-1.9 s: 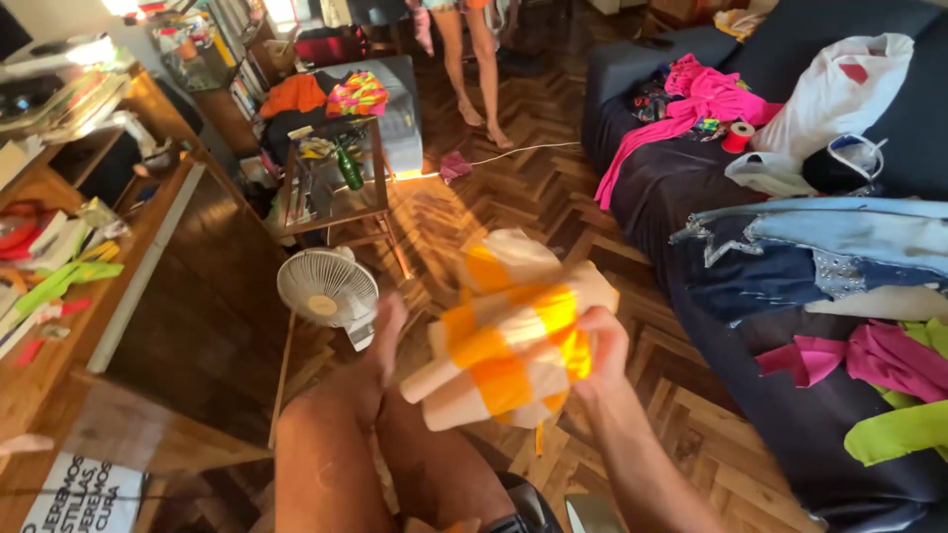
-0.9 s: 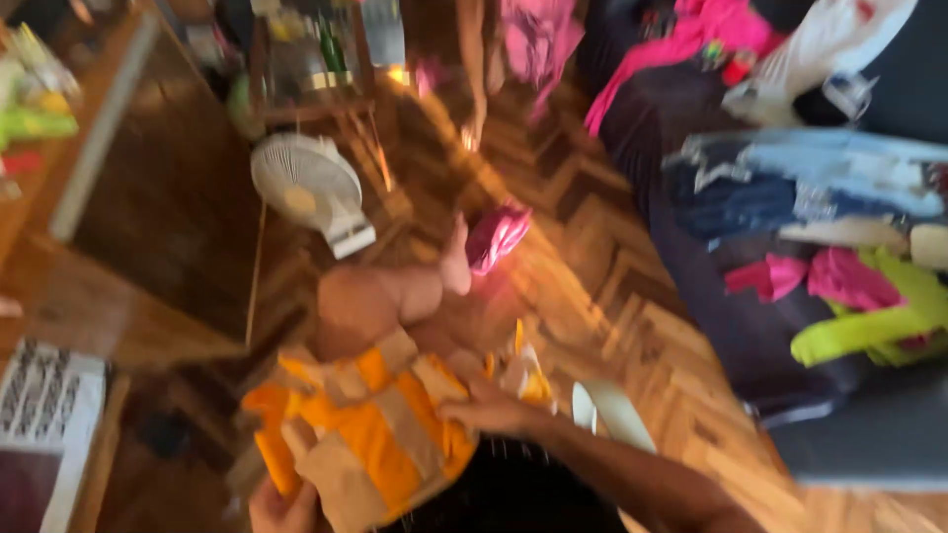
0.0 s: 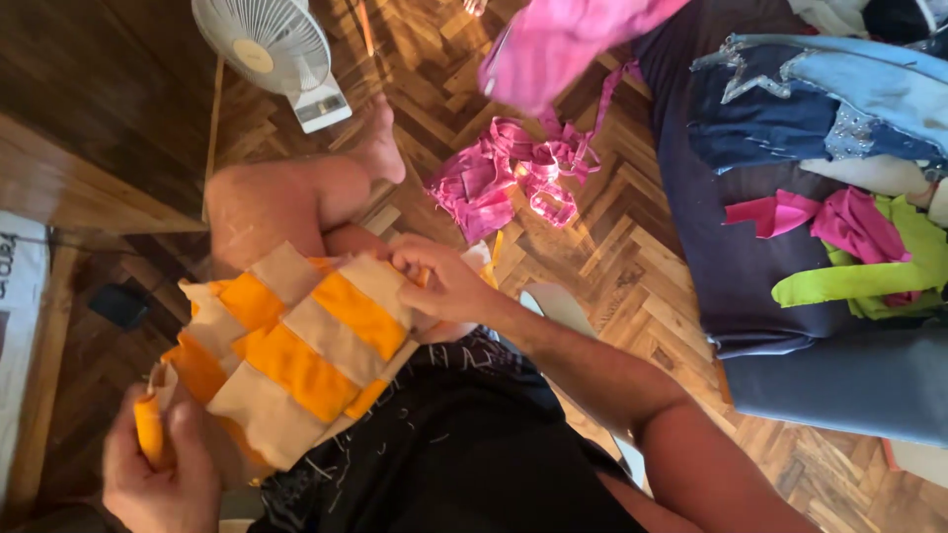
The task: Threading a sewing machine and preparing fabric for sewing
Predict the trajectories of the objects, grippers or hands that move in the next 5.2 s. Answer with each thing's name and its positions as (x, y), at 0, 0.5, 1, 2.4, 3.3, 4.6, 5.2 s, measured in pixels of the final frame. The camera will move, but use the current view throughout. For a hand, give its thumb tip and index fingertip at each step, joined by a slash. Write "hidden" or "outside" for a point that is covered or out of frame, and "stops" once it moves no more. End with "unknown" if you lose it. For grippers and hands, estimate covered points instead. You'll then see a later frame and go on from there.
orange and beige striped fabric piece: (311, 355) (320, 356) (327, 339) (411, 276) (413, 143) outside outside
bundle of orange and beige striped fabric: (289, 355) (320, 349) (290, 395) (290, 395) (291, 355) (324, 424) (340, 491)
left hand: (181, 408)/(138, 394) (278, 415)/(261, 377) (239, 379)/(221, 377) (299, 236)/(293, 224) (328, 379)/(286, 330) unknown
right hand: (404, 289)/(403, 280) (373, 319)/(373, 308) (405, 272)/(404, 250) (510, 243)/(509, 210) (489, 65)/(460, 37) (201, 347)/(195, 312) (326, 514)/outside

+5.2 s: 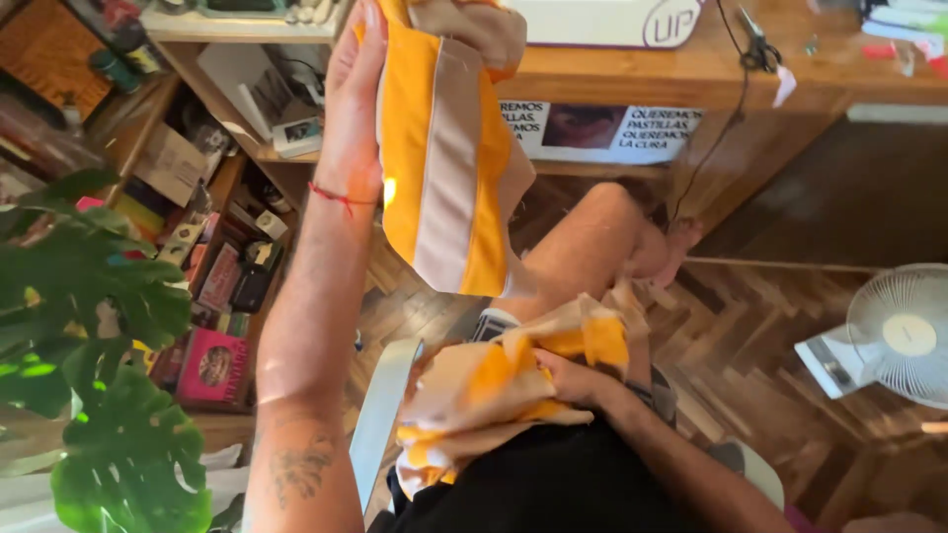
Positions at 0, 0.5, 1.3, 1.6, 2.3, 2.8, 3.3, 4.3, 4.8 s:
orange and beige striped fabric piece: (447, 155) (382, 230) (417, 292) (417, 278) (403, 208) (405, 214) (375, 201) (372, 220) (376, 216)
bundle of orange and beige striped fabric: (504, 385) (481, 414) stops
left hand: (378, 17)/(399, 8) (276, 156)/(278, 122) (404, 289)/(389, 251) (409, 232)/(396, 219) (387, 171)/(365, 148) (290, 163)/(279, 152) (353, 166)/(346, 159) (300, 167)/(295, 163) (341, 174)/(334, 168)
right hand: (515, 384)/(499, 369) (457, 241)/(449, 229) (444, 212)/(443, 221) (440, 190)/(430, 209) (418, 166)/(446, 187) (407, 173)/(423, 188) (371, 160)/(371, 175) (365, 185)/(358, 194) (382, 185)/(384, 198)

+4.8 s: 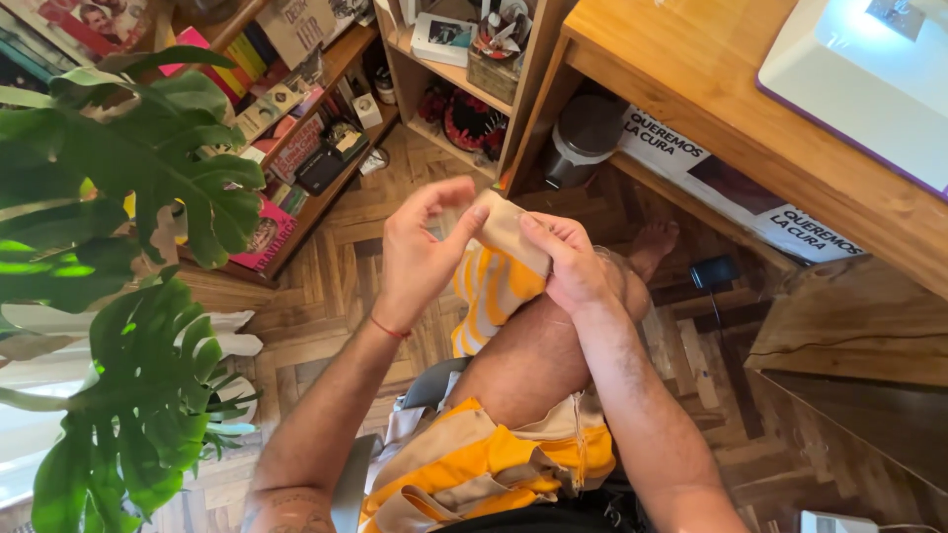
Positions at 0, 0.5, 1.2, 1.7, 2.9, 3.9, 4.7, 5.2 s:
orange and beige striped fabric piece: (499, 266) (505, 276) (488, 251) (536, 273) (547, 289) (560, 301) (540, 291) (545, 301)
left hand: (489, 208)/(485, 197) (501, 211)/(499, 216) (483, 181)/(477, 183) (522, 199)/(519, 199) (430, 181)/(402, 135) (561, 279)/(557, 250) (540, 240)/(540, 236) (573, 274)/(572, 265)
right hand: (523, 219)/(517, 236) (524, 235)/(511, 242) (519, 241)/(516, 244) (627, 234)/(554, 245) (607, 234)/(571, 275) (652, 224)/(530, 266) (557, 269)/(557, 280) (541, 274)/(536, 266)

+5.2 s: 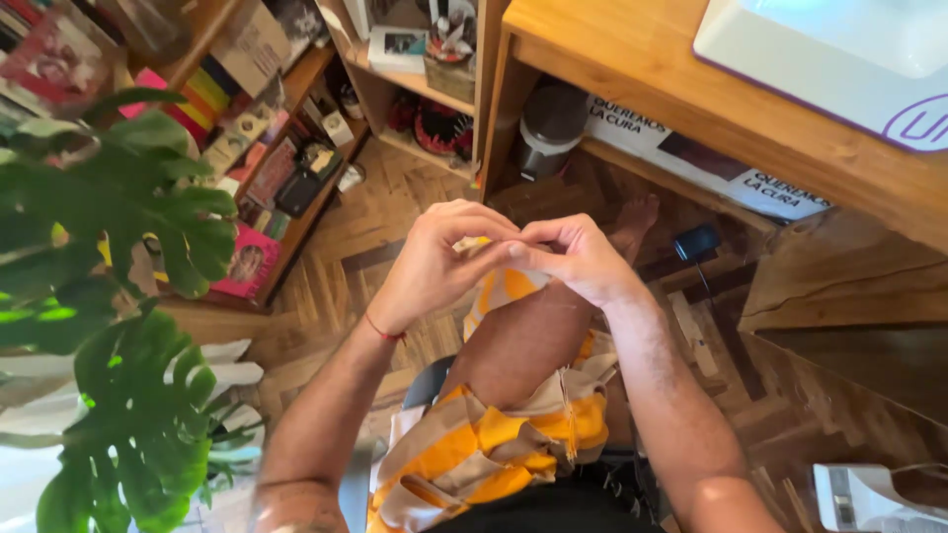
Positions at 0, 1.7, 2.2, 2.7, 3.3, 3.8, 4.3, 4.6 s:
orange and beige striped fabric piece: (504, 281) (526, 290) (534, 157) (630, 213) (649, 237) (661, 256) (689, 285) (676, 304)
left hand: (525, 251)/(523, 243) (556, 246)/(546, 227) (477, 199)/(477, 194) (374, 253)/(353, 237) (591, 229)/(567, 250) (446, 255)/(418, 207) (713, 265)/(727, 216) (671, 293)/(652, 275)
right hand: (497, 256)/(492, 250) (580, 249)/(589, 252) (601, 231)/(618, 240) (683, 226)/(690, 234) (693, 230)/(696, 239) (717, 233)/(719, 234) (734, 266)/(723, 236) (695, 260)/(693, 261)

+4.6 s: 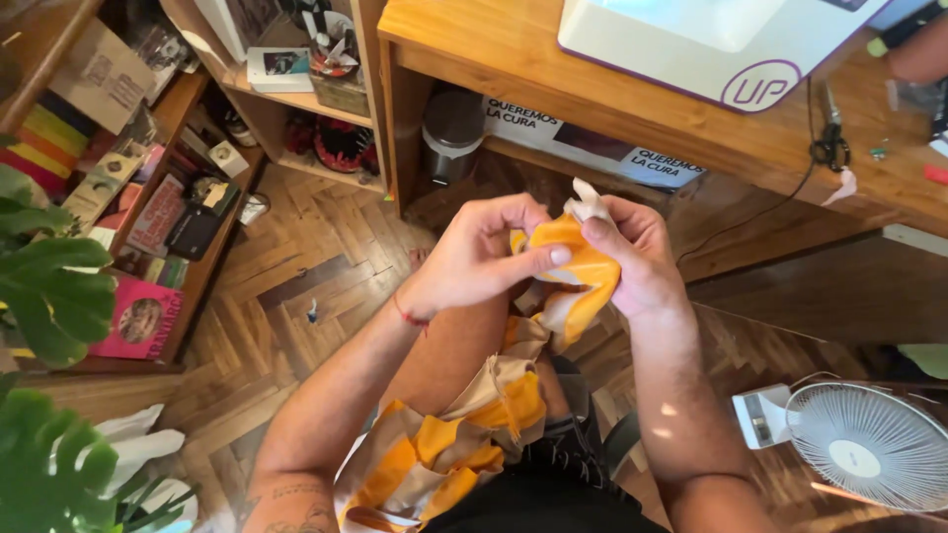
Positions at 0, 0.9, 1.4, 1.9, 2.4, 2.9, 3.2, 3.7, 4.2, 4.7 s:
left hand: (564, 258)/(547, 245) (524, 228)/(521, 224) (497, 231)/(502, 213) (559, 240)/(559, 235) (517, 221)/(510, 200) (493, 201)/(489, 192) (554, 243)/(545, 234) (494, 209)/(494, 212) (534, 230)/(527, 233) (540, 230)/(536, 229)
right hand: (586, 227)/(584, 229) (558, 241)/(560, 281) (606, 204)/(596, 221) (615, 222)/(600, 219) (625, 221)/(608, 222) (621, 216)/(607, 217) (619, 218)/(604, 215) (612, 216)/(593, 214) (591, 222)/(575, 224) (580, 230)/(565, 234)

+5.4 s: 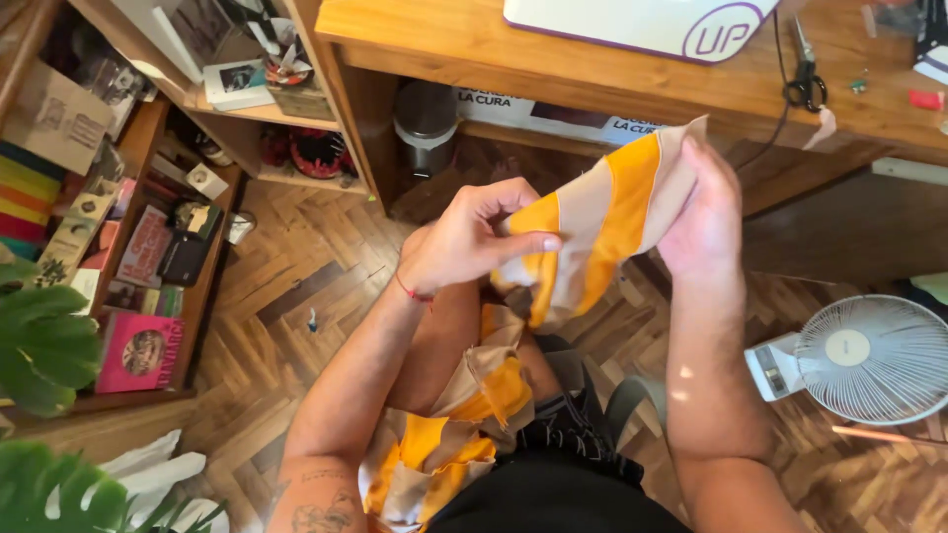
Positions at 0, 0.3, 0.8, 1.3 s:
orange and beige striped fabric piece: (600, 219) (603, 236) (574, 260) (574, 266)
left hand: (553, 249)/(539, 234) (567, 266)/(526, 258) (553, 267)/(524, 240) (552, 228)/(554, 220)
right hand: (685, 138)/(680, 151) (687, 148)/(668, 162) (590, 230)/(636, 230) (582, 227)/(620, 242)

